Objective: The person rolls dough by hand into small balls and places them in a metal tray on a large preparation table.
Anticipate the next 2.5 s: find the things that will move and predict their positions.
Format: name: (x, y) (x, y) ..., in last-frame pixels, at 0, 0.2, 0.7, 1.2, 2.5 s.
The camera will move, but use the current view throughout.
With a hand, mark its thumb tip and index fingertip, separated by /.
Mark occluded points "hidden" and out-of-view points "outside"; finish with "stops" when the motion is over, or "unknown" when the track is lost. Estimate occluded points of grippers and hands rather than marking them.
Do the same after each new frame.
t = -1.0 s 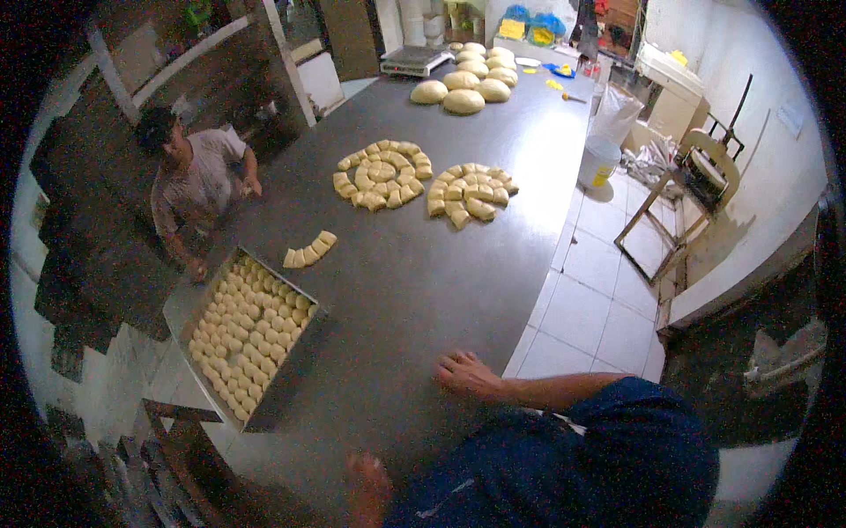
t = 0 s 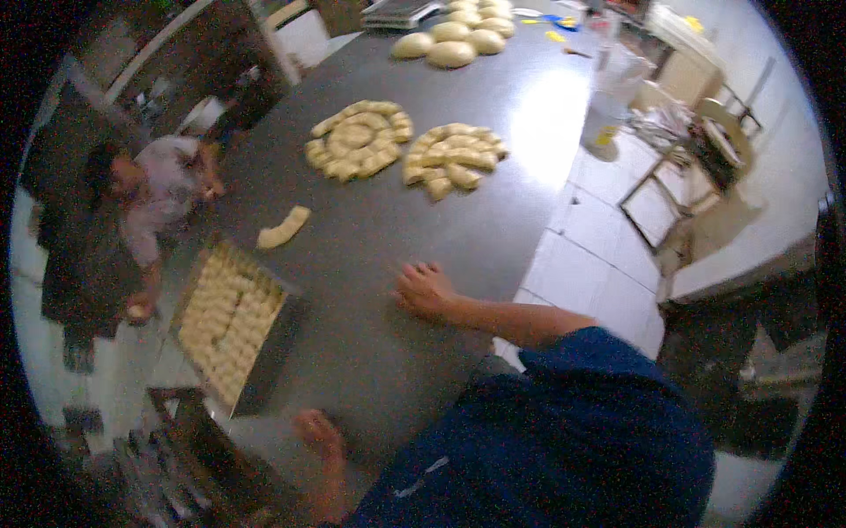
left hand: (318, 419)/(314, 420) (301, 408)/(297, 411) (321, 405)/(316, 406) (313, 409)/(307, 409) (270, 418)/(249, 430)
right hand: (412, 297)/(414, 281) (420, 271)/(424, 260) (414, 268)/(416, 261) (423, 252)/(425, 245) (264, 349)/(263, 339)

